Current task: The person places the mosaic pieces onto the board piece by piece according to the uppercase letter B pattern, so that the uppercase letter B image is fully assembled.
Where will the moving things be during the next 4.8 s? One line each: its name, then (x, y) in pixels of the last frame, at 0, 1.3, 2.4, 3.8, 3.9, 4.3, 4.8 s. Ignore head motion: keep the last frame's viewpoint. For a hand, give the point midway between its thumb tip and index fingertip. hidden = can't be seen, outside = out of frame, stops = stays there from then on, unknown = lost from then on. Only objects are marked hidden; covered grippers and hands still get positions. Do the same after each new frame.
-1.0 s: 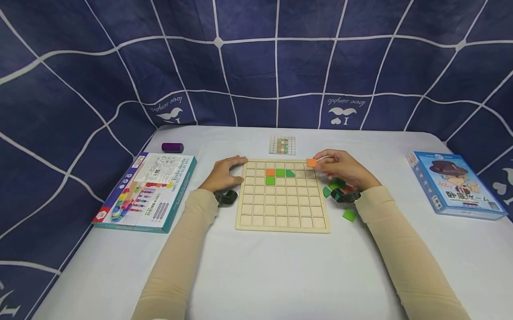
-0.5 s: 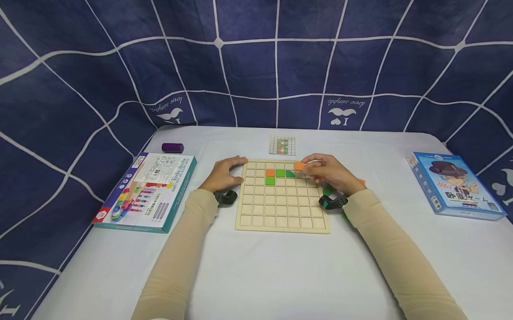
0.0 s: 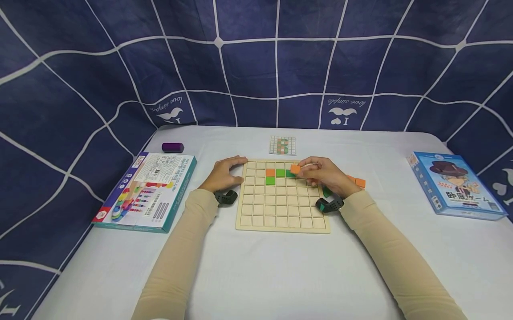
orange square tile: (296, 169) (291, 181) stops
right hand: (297, 172) (293, 182) (308, 174) (365, 182) stops

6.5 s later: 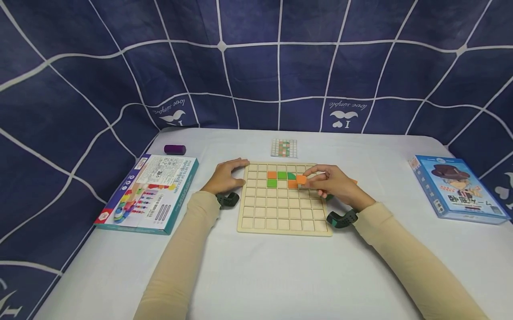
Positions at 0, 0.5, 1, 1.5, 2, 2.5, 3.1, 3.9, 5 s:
orange square tile: (301, 179) (286, 181) (276, 183) (273, 189) stops
right hand: (304, 182) (288, 183) (278, 185) (274, 192) (272, 194) (273, 193) (300, 180) (335, 181) (337, 190)

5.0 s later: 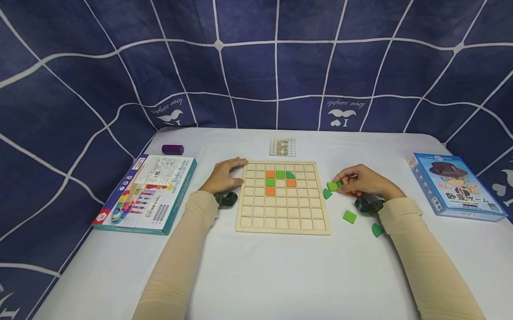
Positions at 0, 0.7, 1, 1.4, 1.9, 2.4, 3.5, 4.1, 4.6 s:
light green square tile: (333, 186) (325, 174) (316, 173) (305, 168) (292, 174) (287, 179) (281, 191) stops
right hand: (336, 189) (328, 178) (319, 176) (308, 172) (295, 177) (288, 183) (283, 193) (290, 188) (313, 183)

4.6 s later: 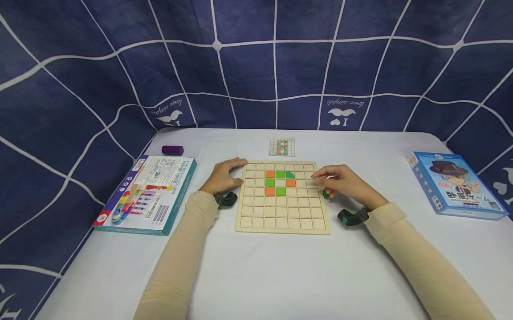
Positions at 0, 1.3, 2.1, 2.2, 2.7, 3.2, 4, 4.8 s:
dark green quarter-circle tile: hidden (327, 194) (324, 188) (323, 187) (310, 186) (297, 189) (290, 191) (291, 190)
right hand: (313, 182) (330, 195) (325, 185) (324, 185) (313, 185) (299, 189) (292, 191) (293, 189)

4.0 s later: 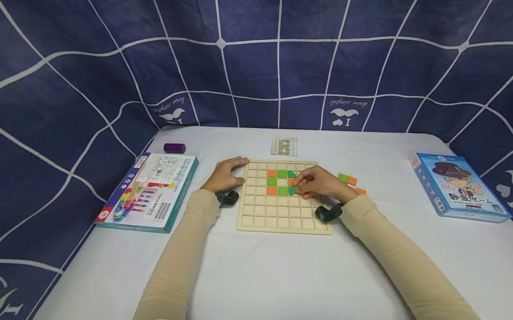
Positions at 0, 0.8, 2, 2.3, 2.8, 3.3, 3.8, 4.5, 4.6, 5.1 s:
light green square tile: (343, 177) (343, 177) (343, 177) (343, 177) (340, 174) (339, 174) (334, 171) (311, 168) (307, 169) (291, 175)
right hand: (293, 191) (294, 189) (340, 169) (342, 174) (342, 175) (343, 177) (336, 173) (312, 170) (309, 171) (293, 177)

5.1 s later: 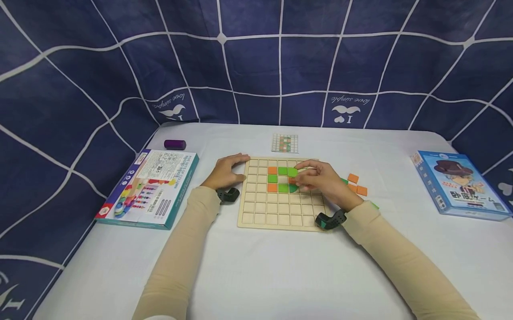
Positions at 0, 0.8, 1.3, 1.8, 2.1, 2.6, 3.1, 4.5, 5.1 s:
light green square tile: (293, 172) (273, 190) (273, 195) stops
right hand: (294, 174) (274, 195) (275, 198) (273, 201) (274, 200) (274, 200) (275, 200) (324, 169) (356, 170)

